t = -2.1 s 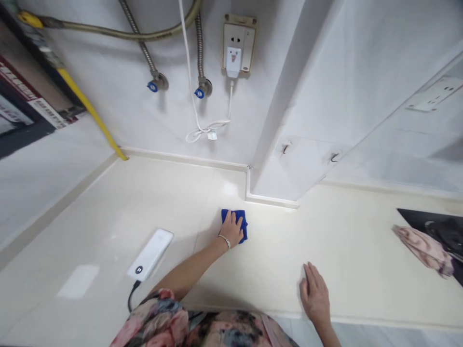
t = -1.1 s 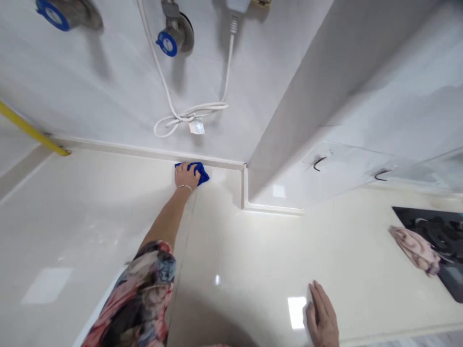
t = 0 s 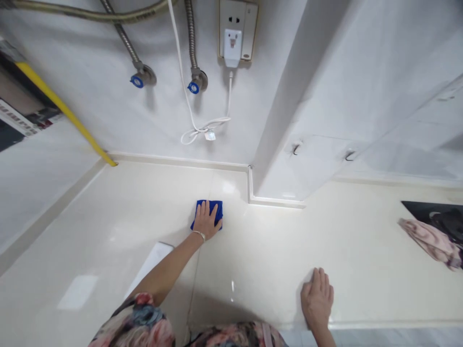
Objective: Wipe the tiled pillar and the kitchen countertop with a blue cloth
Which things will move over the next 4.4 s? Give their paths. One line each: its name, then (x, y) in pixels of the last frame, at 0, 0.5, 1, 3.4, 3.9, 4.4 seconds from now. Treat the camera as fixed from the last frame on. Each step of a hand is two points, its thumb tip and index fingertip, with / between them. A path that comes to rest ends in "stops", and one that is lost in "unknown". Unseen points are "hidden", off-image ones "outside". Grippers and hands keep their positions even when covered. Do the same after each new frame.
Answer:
blue cloth: (208, 214) (208, 180) (216, 181) (132, 214) (121, 232) (207, 211)
left hand: (220, 220)/(216, 205) (216, 182)/(215, 174) (226, 184)/(225, 175) (143, 210)/(136, 205) (140, 220)/(128, 217) (221, 213)/(216, 202)

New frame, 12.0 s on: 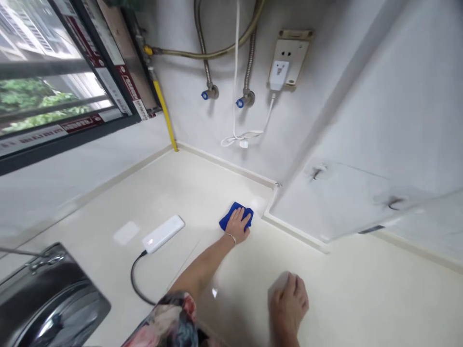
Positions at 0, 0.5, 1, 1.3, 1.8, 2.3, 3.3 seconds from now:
blue cloth: (237, 217) (243, 268) (201, 262) (199, 244) (267, 267) (279, 288) (231, 274)
left hand: (248, 227)/(250, 214) (256, 283)/(260, 261) (216, 271)/(216, 249) (215, 246)/(208, 230) (282, 285)/(281, 262) (286, 316)/(297, 298) (246, 292)/(249, 266)
right hand: (283, 288)/(290, 273) (283, 287)/(290, 272) (290, 307)/(287, 288) outside/(296, 321) (296, 336)/(298, 312) outside/(305, 326) (303, 343)/(299, 320)

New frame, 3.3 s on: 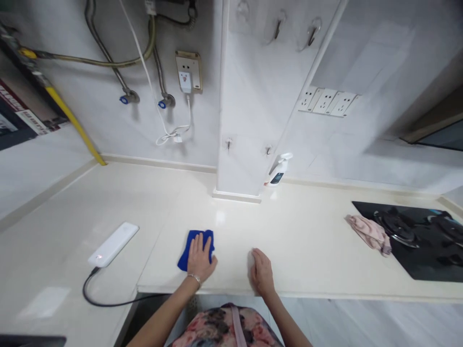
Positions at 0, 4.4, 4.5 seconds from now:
blue cloth: (197, 250) (283, 86) (272, 88)
right hand: (257, 264)/(251, 252) (278, 85)/(284, 68) (267, 88)/(274, 70)

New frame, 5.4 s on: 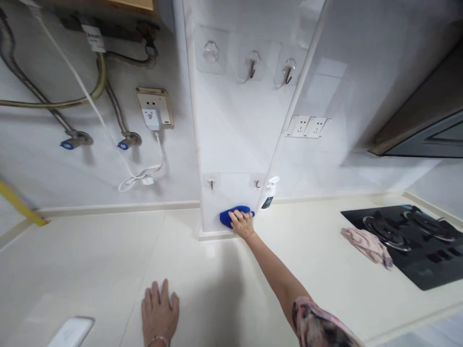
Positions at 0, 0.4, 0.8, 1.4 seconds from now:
blue cloth: (236, 216) (238, 206) (226, 208) (229, 228)
right hand: (232, 218)/(228, 214) (235, 209)/(228, 206) (223, 209)/(220, 204) (226, 232)/(217, 234)

